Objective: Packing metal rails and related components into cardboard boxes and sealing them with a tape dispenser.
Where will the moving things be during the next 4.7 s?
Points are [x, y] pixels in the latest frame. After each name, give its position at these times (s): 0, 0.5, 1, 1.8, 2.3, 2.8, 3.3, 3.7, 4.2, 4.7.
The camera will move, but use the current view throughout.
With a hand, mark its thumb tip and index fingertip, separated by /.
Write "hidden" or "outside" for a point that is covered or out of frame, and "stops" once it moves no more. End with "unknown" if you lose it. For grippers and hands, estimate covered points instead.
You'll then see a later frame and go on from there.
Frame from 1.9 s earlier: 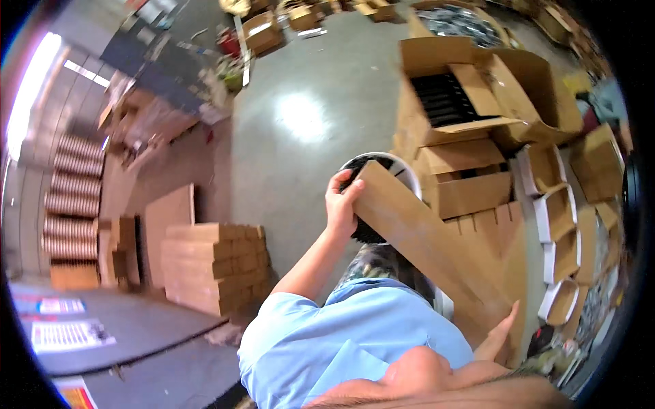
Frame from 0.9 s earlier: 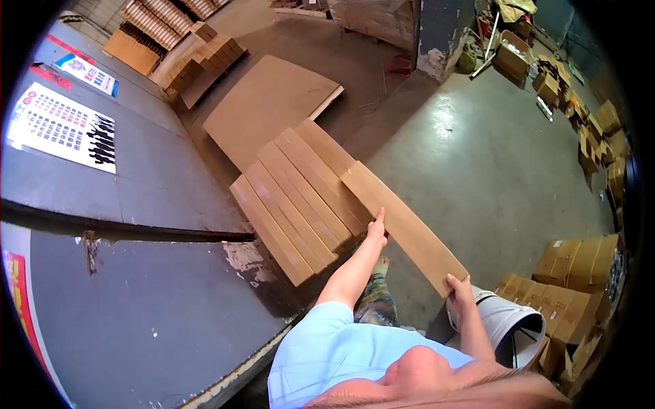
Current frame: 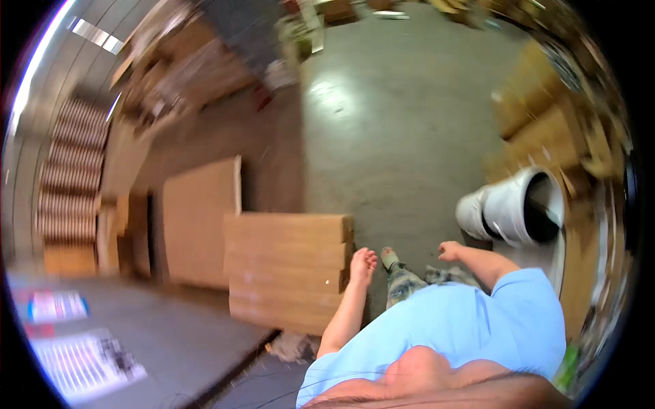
bunch of thin black rods: hidden hidden hidden [604, 211] hidden [607, 278] [595, 267] [587, 268] [616, 265] [615, 274]
left hand: [366, 248]/[368, 248] [509, 212]/[508, 208] [520, 207]/[530, 212] [542, 205]/[541, 202] [584, 238]/[583, 236] [565, 307]/[564, 304] [601, 179]/[603, 172] [559, 155]/[559, 145] [563, 151]/[564, 152] [563, 148]/[564, 139]
right hand: [439, 260]/[439, 251] [486, 306]/[486, 305] [470, 337]/[470, 337] [517, 307]/[516, 308] [557, 297]/[555, 296] [571, 309]/[573, 306] [554, 299]/[563, 299] [557, 303]/[562, 305] [569, 269]/[575, 261] [568, 264]/[571, 256]

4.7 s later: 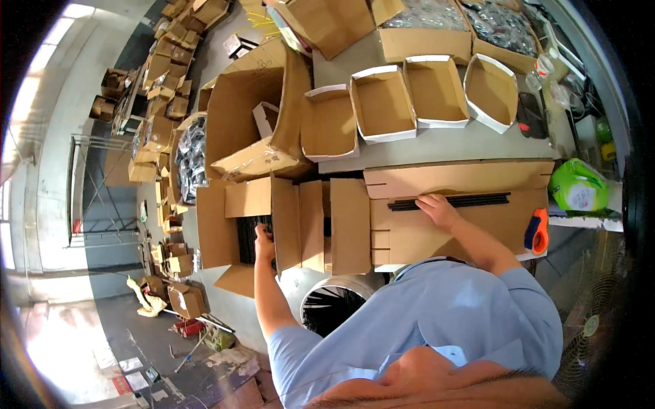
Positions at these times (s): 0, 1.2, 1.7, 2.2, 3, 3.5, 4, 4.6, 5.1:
bunch of thin black rods: [450, 201] [456, 199] [459, 197] [466, 199] stops
black metal rail with rivets: [266, 231] [454, 204] [457, 201] [464, 202] [466, 207] stops
orange and blue tape dispenser: [537, 232] [537, 232] [537, 232] [537, 232] [541, 235] [604, 302] [604, 302] [533, 223] [528, 137]
left hand: [274, 239]/[265, 230] [402, 209]/[388, 190] [400, 205]/[386, 190] [402, 202]/[386, 186] [404, 202]/[374, 183] [405, 241]/[410, 223] [408, 239]/[414, 222] [415, 239]/[424, 224] [415, 241]/[424, 225]
right hand: [426, 212]/[416, 203] [482, 204]/[497, 187] [481, 202]/[497, 186] [487, 211]/[501, 195] [524, 222]/[533, 211] unknown

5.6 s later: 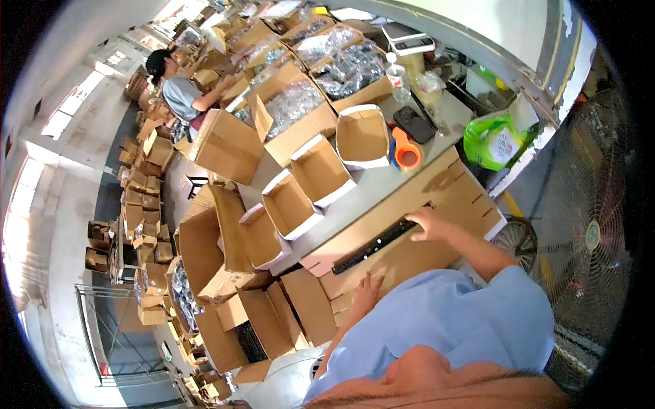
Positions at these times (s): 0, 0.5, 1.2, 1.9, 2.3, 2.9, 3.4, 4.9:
left hand: [378, 291]/[380, 273] [365, 273]/[349, 261] [369, 279]/[361, 275] [375, 281]/[370, 272] [380, 288]/[375, 271] [380, 289]/[372, 287] [372, 284]/[369, 280] [375, 290]/[374, 280]
right hand: [416, 234]/[411, 219] [431, 234]/[427, 215] [438, 235]/[441, 225] [444, 237]/[446, 226] [446, 248]/[434, 231] [447, 241]/[442, 231] [439, 241]/[440, 233] [443, 246]/[439, 235]

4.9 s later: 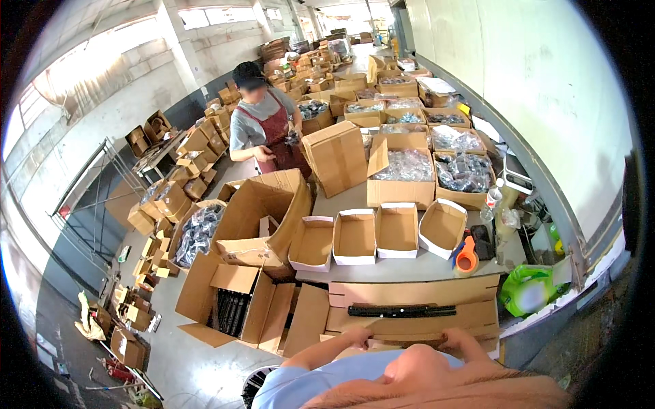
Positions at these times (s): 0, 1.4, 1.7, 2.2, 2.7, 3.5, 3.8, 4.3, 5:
left hand: [364, 347]/[368, 339] [370, 330]/[369, 321] [370, 330]/[369, 320] [369, 333]/[370, 320] [369, 333]/[369, 322] [368, 335]/[369, 324] [364, 347]/[368, 335] [367, 339]/[367, 331] [369, 331]/[368, 322]
right hand: [439, 349]/[441, 339] [443, 330]/[447, 319] [444, 330]/[448, 319] [443, 331]/[448, 319] [442, 332]/[448, 319] [443, 333]/[448, 320] [441, 345]/[443, 332] [442, 341]/[446, 326] [442, 331]/[448, 317]

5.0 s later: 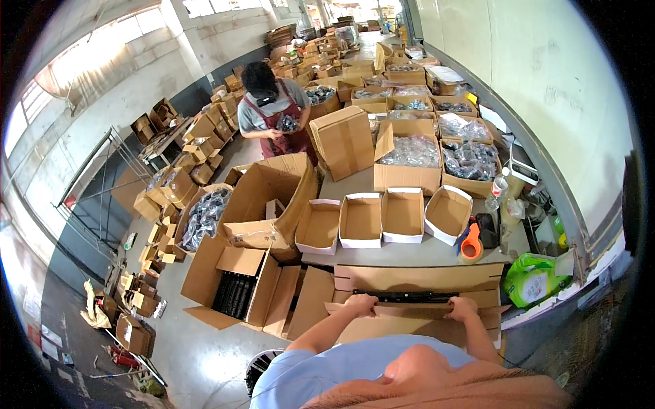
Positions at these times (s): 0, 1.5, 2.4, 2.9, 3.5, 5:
left hand: [373, 316]/[372, 307] [370, 320]/[375, 307] [368, 330]/[377, 318] [373, 314]/[374, 307] [374, 326]/[374, 315] [401, 214]/[396, 200]
right hand: [445, 318]/[451, 305] [445, 322]/[450, 308] [443, 333]/[444, 320] [444, 317]/[449, 303] [444, 328]/[448, 313] [454, 287]/[455, 267]

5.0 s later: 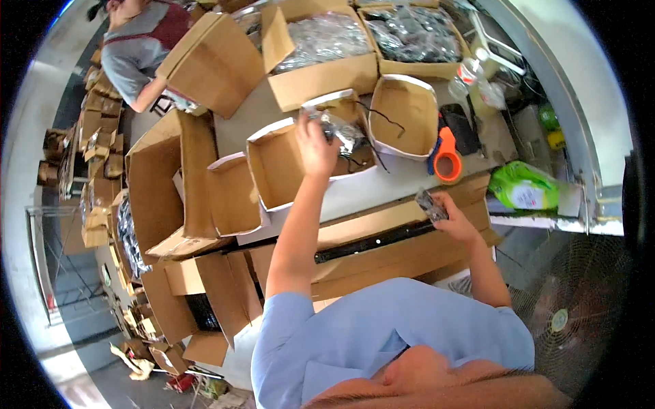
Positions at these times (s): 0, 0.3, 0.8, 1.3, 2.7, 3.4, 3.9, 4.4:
small bag of black brackets: [431, 207] [431, 228] stops
small bag of black parts: [324, 128] [382, 193] [408, 248] [455, 233] [445, 232] stops
plastic bag of black fittings: [350, 141] [350, 141] [350, 141] [350, 141] [344, 136] [394, 143] [463, 220] [454, 222]
clear bag of silver hardware: [343, 131] [343, 131] [343, 131] [343, 131] [319, 147] [320, 150] [328, 153] [377, 241]
left hand: [336, 138]/[322, 122] [386, 200]/[374, 184] [405, 256]/[400, 237] [413, 263]/[407, 250] [344, 156]/[332, 153] [332, 161]/[322, 166] [336, 167]/[326, 174] [362, 253]/[356, 250]
right hand: [437, 224]/[432, 193] [436, 238]/[443, 219] [411, 254]/[411, 241] [448, 230]/[448, 221] [357, 139]/[351, 131] [410, 147]/[399, 125] [465, 233]/[468, 208] [454, 209]/[459, 190]

